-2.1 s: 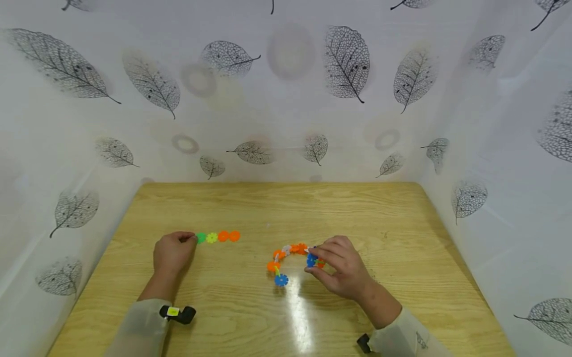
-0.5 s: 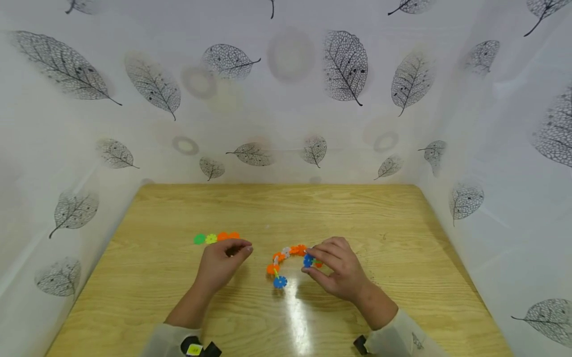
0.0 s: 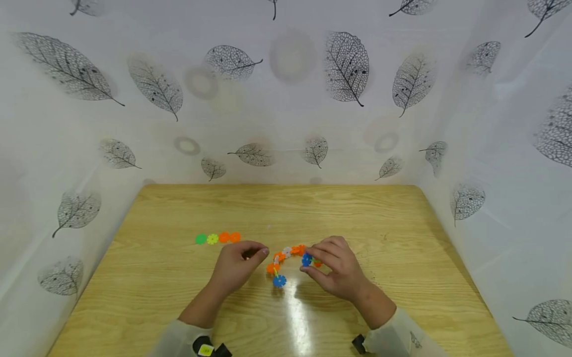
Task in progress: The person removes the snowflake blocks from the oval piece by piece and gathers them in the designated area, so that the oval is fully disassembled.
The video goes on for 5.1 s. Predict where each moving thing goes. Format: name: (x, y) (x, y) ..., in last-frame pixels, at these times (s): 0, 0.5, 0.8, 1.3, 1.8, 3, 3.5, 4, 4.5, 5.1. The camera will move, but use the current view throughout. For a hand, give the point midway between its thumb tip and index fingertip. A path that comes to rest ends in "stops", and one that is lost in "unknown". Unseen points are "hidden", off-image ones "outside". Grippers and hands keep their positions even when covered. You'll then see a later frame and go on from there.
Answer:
curved chain of snowflake blocks: (289, 253) (290, 253) (290, 251) (291, 251) (292, 250) (294, 251) (302, 247) stops
blue snowflake block: (307, 260) (304, 259) (301, 260) (299, 261) (296, 258) hidden (255, 240) (245, 246) (238, 250) (236, 249)
left hand: (267, 253) (283, 258) (292, 261) (294, 263) (289, 261) unknown
right hand: (302, 262) (299, 261) (296, 262) (294, 264) (300, 262) (306, 260) (318, 257) stops

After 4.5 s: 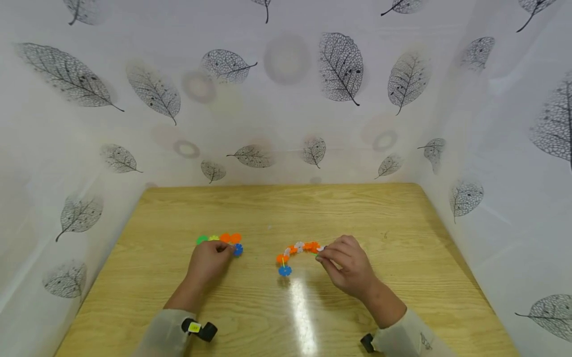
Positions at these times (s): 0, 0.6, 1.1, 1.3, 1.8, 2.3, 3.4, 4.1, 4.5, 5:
green snowflake block: (318, 259) (317, 258) (315, 257) (315, 257) (313, 260) (312, 262) (300, 262) stops
left hand: (231, 252) (229, 252) (227, 252) (228, 251) (239, 248) (259, 251) (295, 263) (297, 265) (295, 264) (292, 263)
right hand: (317, 259) (315, 259) (314, 259) (314, 258) (311, 261) (310, 262) (305, 266) stops

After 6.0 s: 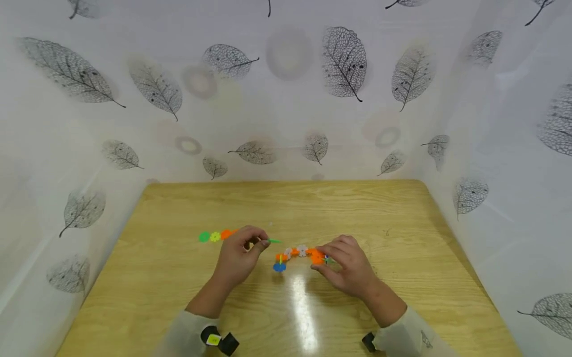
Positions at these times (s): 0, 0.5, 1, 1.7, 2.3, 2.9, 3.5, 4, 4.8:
green snowflake block: (274, 241) (260, 241) (243, 243) (227, 247) stops
left hand: (268, 243) (254, 241) (238, 243) (222, 246) (220, 246) (220, 245) (220, 246) (220, 246) (236, 246)

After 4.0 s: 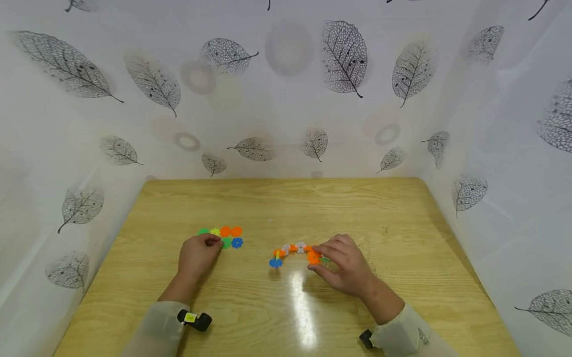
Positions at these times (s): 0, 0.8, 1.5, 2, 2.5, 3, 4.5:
orange snowflake block: (314, 258) (311, 257) (306, 258) (302, 262) (299, 262) (295, 259) (250, 245)
green snowflake block: (324, 261) (322, 260) (317, 261) (312, 264) stops
left hand: (220, 242) (235, 242) (272, 253) (294, 263) (295, 265) (291, 262) (245, 248)
right hand: (310, 259) (308, 260) (302, 261) (297, 264) (297, 265) (302, 265) (309, 266)

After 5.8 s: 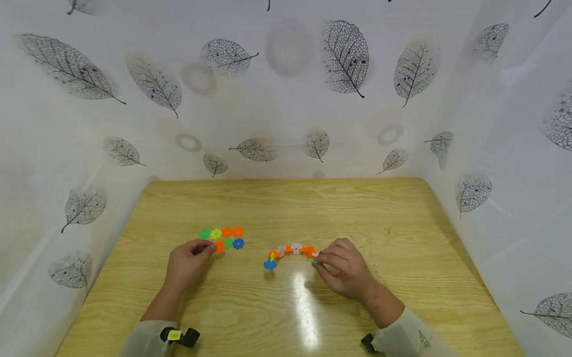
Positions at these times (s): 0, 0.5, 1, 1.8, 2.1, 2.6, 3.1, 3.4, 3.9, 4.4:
green snowflake block: (315, 262) (313, 261) (311, 261) (312, 260) (312, 261) (313, 261) (312, 262) (310, 262) (309, 264) (301, 264)
left hand: (213, 246) (207, 246) (206, 246) (207, 245) (208, 245) (217, 244) (243, 249) (259, 253) (282, 260) (296, 266)

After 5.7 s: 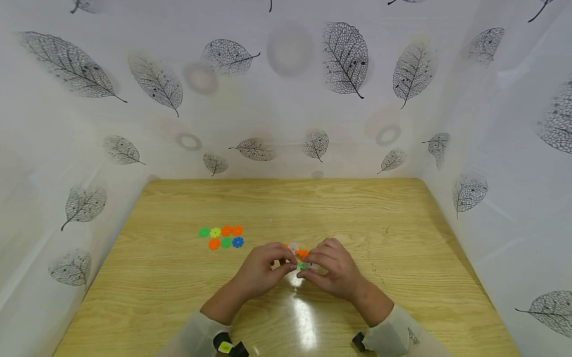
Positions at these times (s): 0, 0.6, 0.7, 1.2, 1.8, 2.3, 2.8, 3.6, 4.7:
green snowflake block: (301, 266) (297, 262) (297, 262) (293, 261) (268, 245) (252, 242) (237, 241) (212, 241) (202, 243)
left hand: (295, 268) (292, 263) (292, 263) (285, 258) (262, 246) (246, 242) (232, 241) (205, 240) (196, 241)

